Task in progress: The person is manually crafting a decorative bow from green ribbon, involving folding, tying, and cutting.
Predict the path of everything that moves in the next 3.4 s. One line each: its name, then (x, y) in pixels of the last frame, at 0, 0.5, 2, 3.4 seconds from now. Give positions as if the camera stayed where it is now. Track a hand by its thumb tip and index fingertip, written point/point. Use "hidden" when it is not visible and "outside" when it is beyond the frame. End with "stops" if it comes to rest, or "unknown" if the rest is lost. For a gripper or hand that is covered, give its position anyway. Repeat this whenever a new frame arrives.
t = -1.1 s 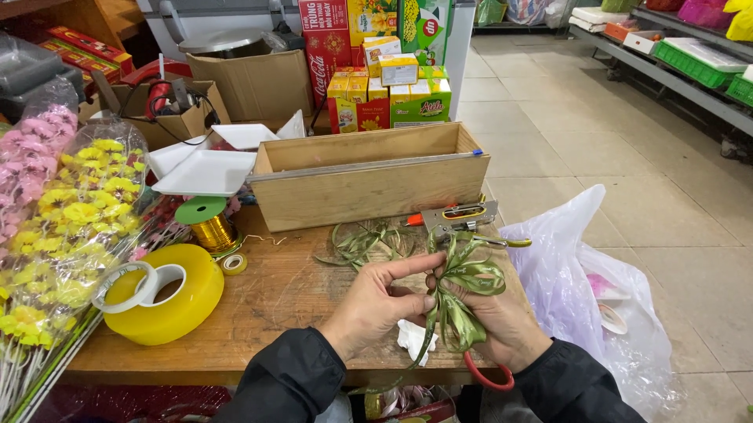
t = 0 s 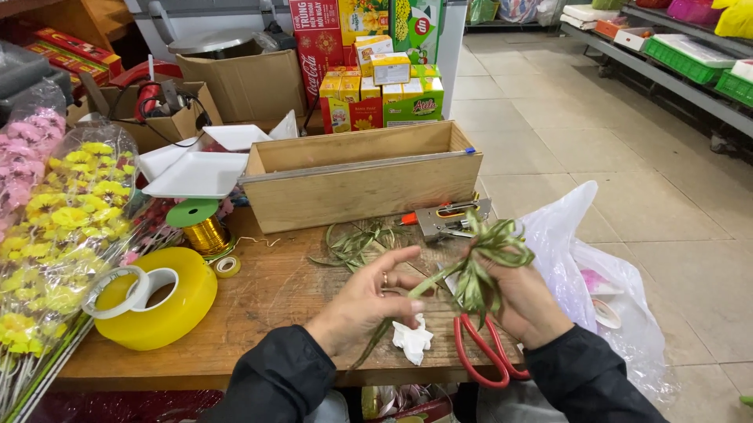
green ribbon bow: (487, 258) (522, 244) (461, 282) (461, 283)
left hand: (420, 309)/(417, 249) (381, 308)/(393, 284) (378, 282)/(388, 283) (400, 270)/(401, 255)
right hand: (476, 252)/(472, 245) (504, 233)/(505, 224) (445, 279)/(443, 267) (442, 277)/(441, 265)

